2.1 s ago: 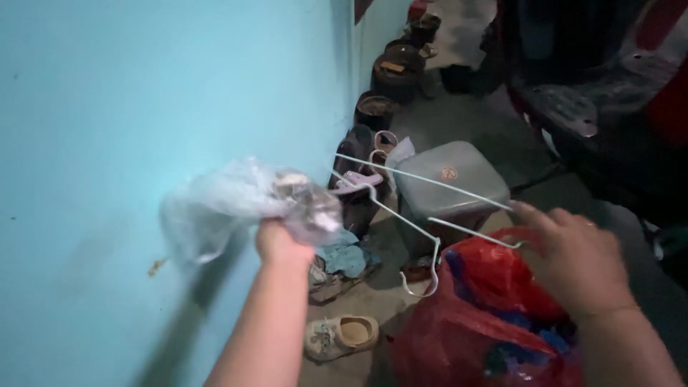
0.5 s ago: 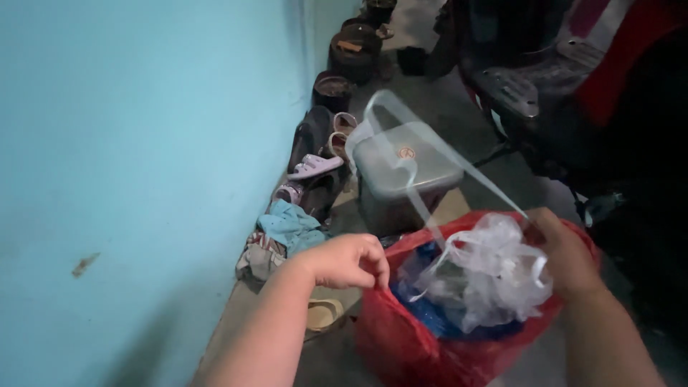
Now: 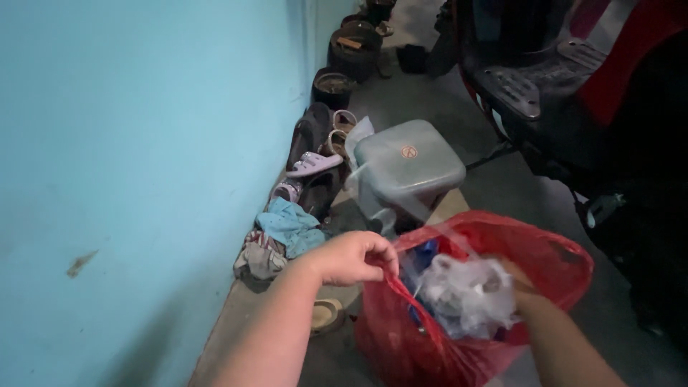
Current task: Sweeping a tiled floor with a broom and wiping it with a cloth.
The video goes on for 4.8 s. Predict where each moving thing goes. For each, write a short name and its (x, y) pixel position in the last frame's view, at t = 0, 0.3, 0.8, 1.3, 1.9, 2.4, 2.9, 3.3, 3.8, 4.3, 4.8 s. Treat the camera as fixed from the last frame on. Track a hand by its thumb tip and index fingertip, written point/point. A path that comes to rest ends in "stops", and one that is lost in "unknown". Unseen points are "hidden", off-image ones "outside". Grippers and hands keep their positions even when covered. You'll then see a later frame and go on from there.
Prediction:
crumpled clear plastic bag: (469, 292) (480, 307) (522, 288) stops
pale wire clothes hanger: (421, 231) (427, 253) (413, 234) (516, 259) (512, 242) stops
red plastic trash bag: (468, 306) (473, 310) (468, 306) (473, 302) (486, 287) (479, 301) stops
shiny snack wrapper: hidden hidden hidden hidden (389, 250) (445, 190) (456, 282) hidden hidden hidden (489, 262)
small white plastic bag: (358, 138) (358, 138) (358, 138) (358, 138) (358, 138) (358, 138) (358, 138) (358, 138) (358, 138) (348, 141) (464, 166)
left hand: (383, 279)/(391, 273) (387, 264)/(380, 208) (401, 267)/(422, 234) (403, 290)/(410, 279) (375, 290)/(369, 281) (415, 219)/(431, 224) (388, 181)/(382, 164) (340, 176)/(330, 167) (349, 182)/(342, 171) (346, 160)/(340, 145) (441, 205)/(434, 163)
right hand: (485, 255)/(483, 258) (489, 276)/(486, 274) (415, 263)/(420, 227) (431, 308)/(423, 296) (492, 285)/(472, 273) (459, 224)/(475, 184) (485, 309)/(471, 302) (378, 187)/(391, 148) (384, 216)/(384, 174) (391, 221)/(389, 178) (476, 187)/(482, 166)

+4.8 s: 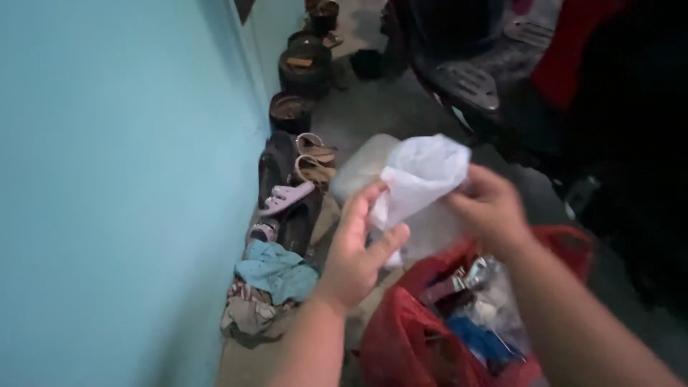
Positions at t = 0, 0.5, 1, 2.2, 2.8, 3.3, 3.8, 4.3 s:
red plastic trash bag: (468, 317) (458, 324) (452, 305) stops
small white plastic bag: (419, 181) (429, 328) (423, 292) stops
small gray lidded trash bin: (371, 172) (371, 172) (382, 199) (313, 262) (310, 257) (319, 246) (351, 228) (353, 227)
bundle of gray and patterned rags: (253, 314) (253, 314) (253, 314) (253, 314) (253, 314) (253, 314) (247, 307) (256, 292)
left hand: (401, 230)/(388, 184) (406, 322)/(406, 322) (324, 294)/(320, 269) (288, 283)/(244, 274) (257, 283)/(197, 269) (280, 256)/(216, 207) (260, 298)/(234, 310) (275, 282)/(269, 283)
right hand: (441, 192)/(443, 169) (431, 357)/(417, 337) (383, 226)/(390, 199) (329, 284)/(321, 271) (320, 272)/(341, 234) (380, 242)/(391, 229) (417, 223)/(419, 207) (386, 225)/(410, 224)

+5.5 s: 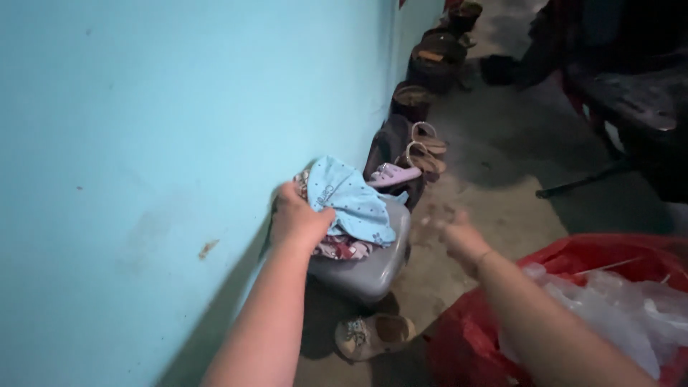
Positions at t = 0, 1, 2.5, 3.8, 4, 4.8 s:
light blue cloth: (349, 200) (327, 203) (341, 196) (332, 200) stops
bundle of gray and patterned rags: (331, 239) (325, 161) (332, 164) hidden hidden hidden
left hand: (328, 210)/(296, 194) (320, 212)/(303, 166) (370, 245)/(355, 215) (328, 53)/(329, 183) unknown
right hand: (419, 222)/(433, 206) (316, 196)/(315, 184) (389, 245)/(390, 232) (590, 283)/(579, 206) (185, 126)/(236, 49) unknown

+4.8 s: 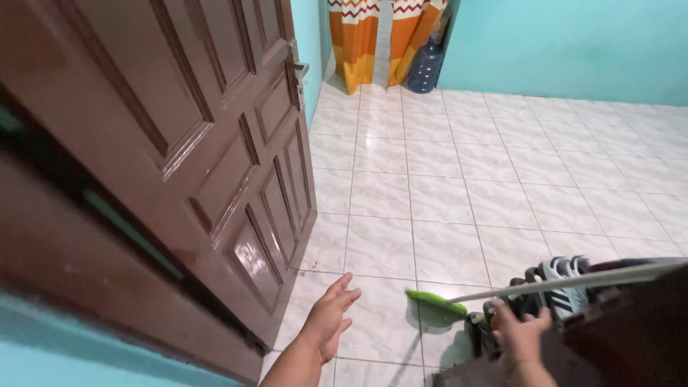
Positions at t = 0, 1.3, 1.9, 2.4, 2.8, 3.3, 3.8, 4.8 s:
green broom with long pale handle: (516, 290) (373, 128) (360, 174) (365, 213) (389, 272) (367, 336) outside outside
left hand: (357, 291)/(349, 275) (273, 138)/(268, 152) (289, 162)/(282, 165) (300, 220)/(293, 219) (287, 252)/(286, 249) (287, 340)/(292, 332) (329, 360)/(334, 351) outside
right hand: (493, 301)/(544, 308) (388, 122)/(391, 132) (388, 158)/(391, 171) (394, 195)/(398, 206) (445, 225)/(443, 247) (420, 347)/(412, 355) outside outside

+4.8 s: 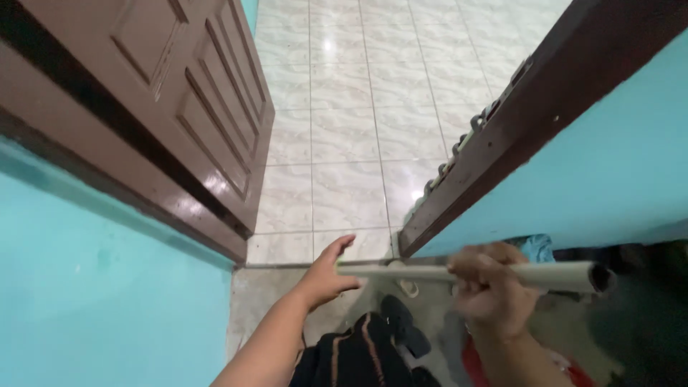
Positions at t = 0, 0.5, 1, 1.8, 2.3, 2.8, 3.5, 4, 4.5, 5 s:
green broom with long pale handle: (430, 274) (341, 311) (376, 316) (331, 367) (348, 375) (371, 358) outside outside outside outside
left hand: (358, 281)/(351, 236) (349, 317)/(354, 298) (404, 336)/(409, 325) (348, 384)/(363, 371) outside/(380, 377) (391, 332)/(398, 322) outside/(289, 382) outside outside outside
right hand: (484, 257)/(482, 272) (369, 322)/(372, 328) (371, 371)/(384, 376) outside outside outside outside outside outside outside

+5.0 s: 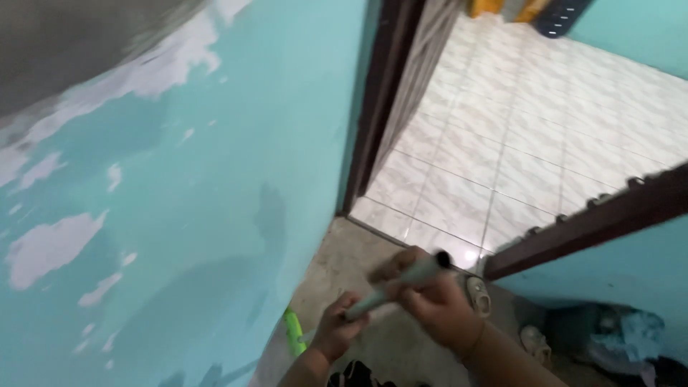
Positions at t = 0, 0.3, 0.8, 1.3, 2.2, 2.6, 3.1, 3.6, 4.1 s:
light blue cloth: (636, 335) (636, 335) (636, 335) (636, 335) (644, 329) (596, 305) (448, 240) (449, 177) (436, 197)
green broom with long pale handle: (355, 312) (299, 260) (305, 275) hidden hidden hidden hidden hidden hidden
left hand: (362, 313)/(357, 298) (312, 261)/(311, 262) (342, 258)/(341, 268) (571, 253)/(557, 253) (611, 261)/(599, 263) (558, 299)/(552, 304) (456, 245)/(454, 239) (421, 189)/(411, 187) (417, 181)/(410, 181)
right hand: (391, 289)/(392, 276) (420, 287)/(438, 250) (528, 333)/(551, 314) (614, 358)/(625, 355) (640, 334)/(641, 337) unknown

